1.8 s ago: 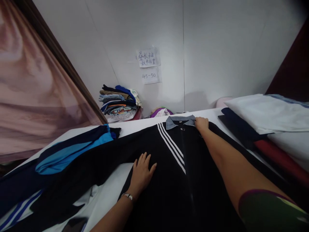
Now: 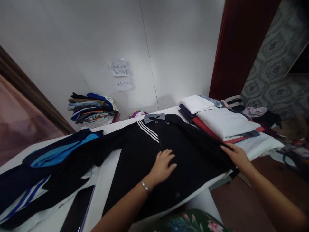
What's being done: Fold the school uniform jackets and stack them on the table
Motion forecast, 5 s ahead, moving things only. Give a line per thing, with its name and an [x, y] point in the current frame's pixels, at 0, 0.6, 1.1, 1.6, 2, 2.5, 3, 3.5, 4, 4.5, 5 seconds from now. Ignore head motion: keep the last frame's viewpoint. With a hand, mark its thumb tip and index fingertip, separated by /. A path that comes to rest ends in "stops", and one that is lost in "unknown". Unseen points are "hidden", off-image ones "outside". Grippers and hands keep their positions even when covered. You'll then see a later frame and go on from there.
black school jacket with white stripes and grey collar: [162, 155] [166, 155] [165, 153] [170, 155] [167, 152] [154, 156] [152, 155] [155, 153] [157, 151] stops
left hand: [174, 164]/[175, 156] [193, 159]/[194, 158] [188, 142]/[191, 145] [180, 95]/[181, 97] [156, 84]/[159, 84] [135, 96]/[138, 94] [132, 128]/[132, 134] [161, 124]/[160, 120] [160, 113]/[160, 115] [159, 113]/[159, 115] [164, 118]/[162, 118]
right hand: [221, 146]/[220, 147] [218, 136]/[213, 132] [214, 156]/[210, 150] [218, 159]/[213, 151] [193, 165]/[184, 156] [167, 184]/[156, 177] [172, 167]/[169, 155] [170, 173]/[165, 160] [168, 175]/[162, 162] [169, 171]/[164, 158] [168, 173]/[163, 160]

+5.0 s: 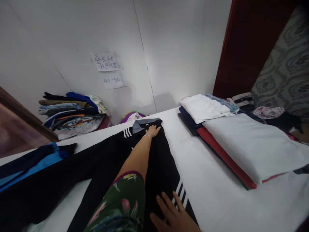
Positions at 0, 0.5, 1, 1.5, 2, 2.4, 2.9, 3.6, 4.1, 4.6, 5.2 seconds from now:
black school jacket with white stripes and grey collar: [151, 173] [141, 184] [137, 195] [137, 190] [142, 186] [141, 182] [138, 183] [135, 181] [131, 181] [125, 193] [122, 216]
left hand: [160, 127]/[158, 126] [145, 140]/[147, 141] [154, 158]/[151, 163] [144, 154]/[143, 155] [140, 139]/[142, 140] [136, 144]/[134, 141] [117, 146]/[119, 141] [92, 148]/[88, 148] [65, 151]/[61, 151] [57, 146]/[27, 150] outside
right hand: outside/[151, 216] outside/[150, 217] outside/[155, 221] outside/[158, 203] [162, 187]/[165, 167] [152, 155]/[157, 142] [155, 153]/[162, 143] [149, 139]/[152, 133] [148, 137]/[152, 132] [150, 141]/[149, 137] [153, 167]/[152, 169]

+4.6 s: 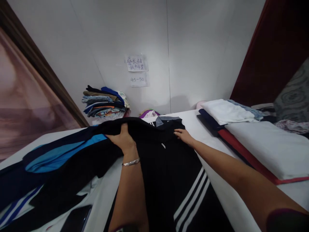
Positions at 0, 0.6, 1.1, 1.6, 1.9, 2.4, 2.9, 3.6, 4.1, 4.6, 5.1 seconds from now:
black school jacket with white stripes and grey collar: [159, 168] [161, 181] [163, 180] [162, 176] [161, 169] [162, 165] [163, 165] [163, 167] [163, 172] [167, 179] [166, 188]
left hand: [124, 122]/[107, 121] [181, 224]/[187, 225] [183, 230]/[195, 210] [201, 222]/[201, 194] [213, 226]/[205, 194] [201, 203]/[206, 192] [204, 205]/[208, 189] [212, 223]/[204, 191] [210, 220]/[204, 192] [213, 230]/[208, 204] outside/[204, 223]
right hand: [175, 133]/[173, 130] [181, 153]/[179, 154] [193, 158]/[191, 151] [188, 148]/[190, 139] [180, 130]/[183, 127] [179, 122]/[180, 122] [178, 123]/[180, 120] [174, 148]/[175, 139] [179, 165]/[178, 152] [222, 220]/[216, 193] [228, 231]/[216, 201]

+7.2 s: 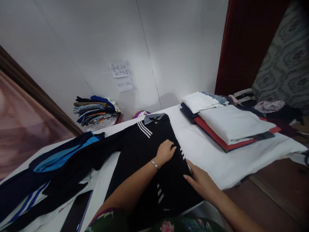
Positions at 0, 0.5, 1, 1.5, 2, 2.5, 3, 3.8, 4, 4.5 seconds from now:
black school jacket with white stripes and grey collar: [152, 160] [152, 161] [150, 162] [152, 165] [151, 165] [151, 166] [131, 175] [143, 171] [142, 171] [146, 168]
left hand: [175, 147]/[174, 145] [180, 158]/[180, 156] [175, 173]/[177, 167] [142, 170]/[144, 166] [67, 176]/[61, 173] [60, 177]/[57, 179] [64, 150]/[68, 143] [114, 190]/[114, 181] [112, 199]/[110, 189] [122, 195]/[126, 181]

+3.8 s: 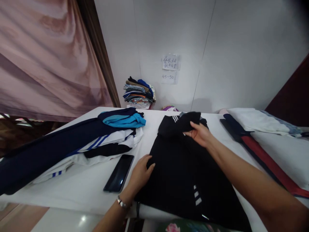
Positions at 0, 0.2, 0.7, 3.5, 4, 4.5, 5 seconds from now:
black school jacket with white stripes and grey collar: [186, 161] [186, 161] [193, 160] hidden [197, 157] [196, 158] [197, 155]
left hand: [153, 163]/[152, 156] [150, 170]/[148, 161] [165, 172]/[166, 162] unknown
right hand: [190, 123]/[188, 120] [196, 99]/[194, 97] [212, 75]/[211, 73] [195, 198]/[188, 181] [198, 199]/[187, 179] [194, 205]/[183, 186] [189, 207]/[184, 189]

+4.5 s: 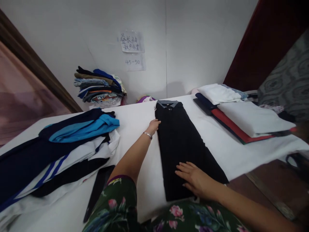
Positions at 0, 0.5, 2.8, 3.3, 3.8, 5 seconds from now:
black school jacket with white stripes and grey collar: [180, 142] [180, 139] [153, 151] [158, 154] [171, 155] [168, 156]
left hand: [160, 119]/[159, 119] [164, 136]/[160, 129] unknown
right hand: [186, 185]/[174, 173] [182, 189]/[175, 175] [183, 107]/[182, 109] [219, 127]/[219, 123] [234, 143]/[232, 137] [197, 123]/[195, 119]

